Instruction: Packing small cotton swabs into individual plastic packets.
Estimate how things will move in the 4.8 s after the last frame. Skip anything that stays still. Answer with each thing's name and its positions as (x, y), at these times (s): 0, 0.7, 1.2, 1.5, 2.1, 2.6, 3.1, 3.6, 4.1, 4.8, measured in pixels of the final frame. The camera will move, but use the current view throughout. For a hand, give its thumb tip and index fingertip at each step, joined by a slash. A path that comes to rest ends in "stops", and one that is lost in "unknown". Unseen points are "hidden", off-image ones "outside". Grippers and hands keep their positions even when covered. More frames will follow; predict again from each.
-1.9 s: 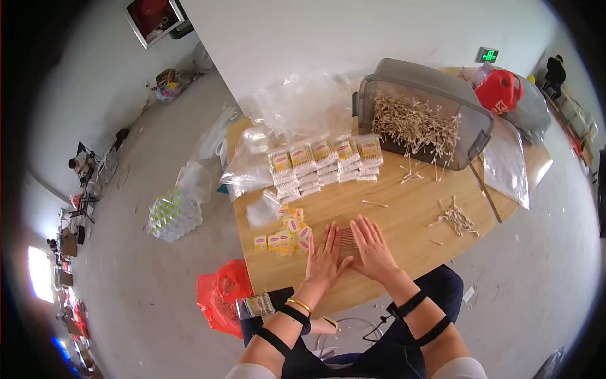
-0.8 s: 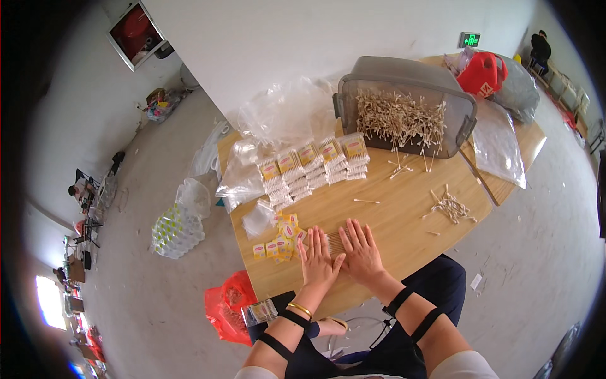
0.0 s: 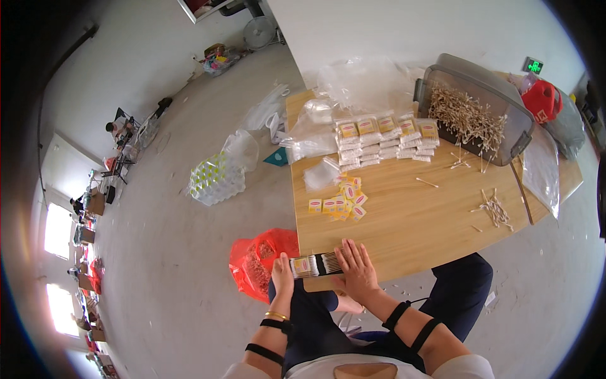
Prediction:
small bunch of wooden cotton swabs: (460, 160) (460, 160) (460, 160) (460, 162) (438, 179) (434, 205) (428, 213) (433, 212) stops
left hand: (283, 252)/(285, 264) (282, 250)/(298, 263) (268, 250)/(272, 252) (381, 255)/(374, 232) (425, 227)/(423, 199) (424, 235)/(421, 207) (421, 246)/(421, 215) (428, 238)/(424, 209) (431, 240)/(428, 208) (430, 238)/(429, 210)
right hand: (332, 279)/(338, 248) (322, 281)/(333, 248) (354, 244)/(364, 220) (455, 186)/(461, 165) (438, 186)/(439, 182) (477, 172)/(485, 170) (433, 210)/(433, 208) (443, 181)/(444, 181) (461, 152)/(470, 152) (459, 180)/(459, 174)

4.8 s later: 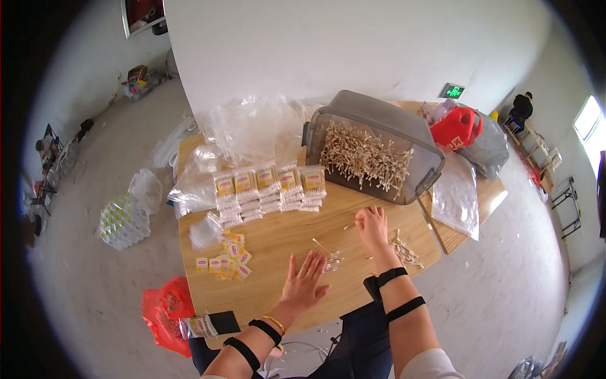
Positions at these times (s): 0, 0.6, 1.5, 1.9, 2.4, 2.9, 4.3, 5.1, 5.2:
small bunch of wooden cotton swabs: (328, 262) (317, 266) (300, 261) (300, 265) (299, 272) (298, 272) (289, 279) (292, 283) (292, 283)
left hand: (329, 286)/(324, 259) (319, 283)/(308, 253) (309, 275)/(289, 243) (309, 279)/(289, 247) (312, 291)/(295, 260) (308, 293)/(290, 262) (301, 296)/(281, 267) (303, 297)/(283, 270) (303, 298)/(284, 271)
right hand: (358, 223)/(357, 216) (324, 253)/(320, 244) (329, 260)/(328, 251) (329, 259)/(329, 250) (330, 260)/(329, 250) (321, 264)/(316, 260) (291, 297)/(300, 264) stops

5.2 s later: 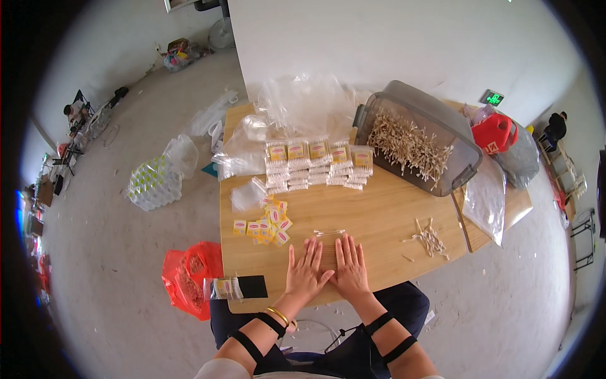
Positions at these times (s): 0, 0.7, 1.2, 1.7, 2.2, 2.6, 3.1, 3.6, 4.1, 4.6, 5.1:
clear swab packet with yellow label: (223, 288) (223, 288) (223, 288) (223, 288) (223, 288) (223, 288) (228, 287) (236, 286) (234, 286) (236, 284) (223, 286)
small bunch of wooden cotton swabs: (329, 253) (333, 251) (335, 252) (327, 253) (322, 255) (325, 259) (288, 276) (249, 285) (242, 285) hidden hidden
left hand: (334, 271)/(319, 243) (337, 265)/(328, 239) (337, 269)/(329, 243) (330, 266)/(318, 238) (331, 270)/(310, 240) (331, 274)/(321, 246) (231, 275)/(211, 260) (218, 270)/(231, 279) (218, 269)/(223, 282) (230, 279)/(225, 274) (231, 281)/(231, 279)
right hand: (324, 270)/(339, 240) (346, 245)/(345, 228) (350, 245)/(345, 236) (337, 263)/(340, 242) (319, 271)/(333, 242) (319, 272)/(331, 243) (287, 288)/(293, 260) (250, 298)/(251, 271) (243, 305)/(251, 271) (254, 291)/(251, 269) (242, 296)/(237, 284)

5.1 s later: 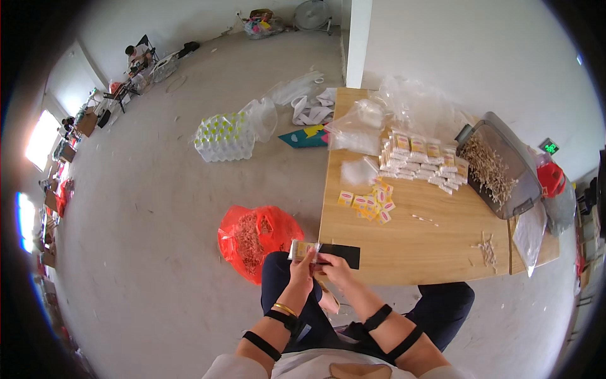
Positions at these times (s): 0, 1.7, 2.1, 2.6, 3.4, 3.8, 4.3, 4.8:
clear swab packet with yellow label: (304, 251) (420, 304) (420, 292) (411, 279) (400, 265) (396, 260) (389, 263) (441, 222)
left hand: (310, 249)/(308, 248) (414, 298)/(420, 279) (409, 277)/(408, 271) (404, 267)/(406, 262) (391, 257)/(389, 250) (387, 253)/(378, 255) (382, 256)/(374, 255) (382, 230)/(376, 231)
right hand: (319, 266)/(314, 253) (434, 286)/(431, 282) (429, 273)/(429, 268) (417, 264)/(418, 262) (403, 257)/(404, 252) (399, 256)/(400, 256) (388, 261)/(394, 263) (435, 228)/(430, 230)

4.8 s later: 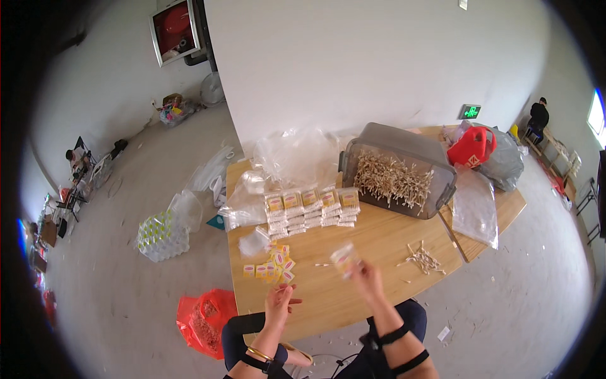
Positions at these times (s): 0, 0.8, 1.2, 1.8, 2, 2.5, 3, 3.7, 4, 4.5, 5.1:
clear swab packet with yellow label: (346, 260) (349, 197) stops
empty clear plastic packet: hidden (260, 240) (249, 251) (274, 314) (270, 326) (264, 334) (251, 345) (227, 327) (236, 324) (235, 326) (244, 325)
left hand: (290, 289)/(288, 290) (260, 251)/(254, 243) (250, 257)/(248, 256) (270, 326)/(266, 325) (282, 337)/(270, 331) (268, 340)/(257, 329) (275, 362)/(256, 328) (238, 335)/(228, 315) (246, 334)/(238, 314) (245, 335)/(234, 307) (256, 336)/(248, 307)
right hand: (348, 266)/(346, 268) (345, 264)/(344, 262) (310, 281)/(307, 280) (289, 318)/(288, 318) (287, 327)/(292, 326) (280, 335)/(286, 335) (270, 347)/(274, 347) (287, 327)/(286, 330) (288, 326)/(289, 329) (292, 326)/(292, 329) (294, 326)/(294, 329)

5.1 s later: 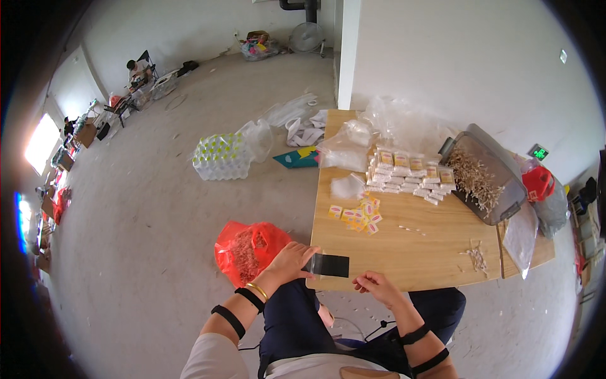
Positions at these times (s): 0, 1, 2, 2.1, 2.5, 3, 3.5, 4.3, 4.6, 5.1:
handful of wooden cotton swabs: hidden hidden (478, 178) (478, 176) (459, 207) (438, 219) (435, 221) (416, 249) (417, 251) (421, 250)
left hand: (313, 279)/(317, 247) (401, 267)/(401, 242) (405, 261)/(409, 238) (406, 261)/(409, 239) (404, 260)/(411, 244) (405, 260)/(414, 248) (406, 261)/(414, 248) (408, 258)/(411, 233) (401, 256)/(411, 240) (399, 255)/(409, 242)
right hand: (358, 278)/(354, 282) (423, 231)/(425, 226) (473, 178)/(475, 175) (477, 176)/(477, 175) (465, 208)/(466, 205) (437, 230)/(452, 213) (431, 229)/(439, 217) (420, 254)/(422, 243) (425, 257)/(425, 247) (443, 254)/(441, 244)

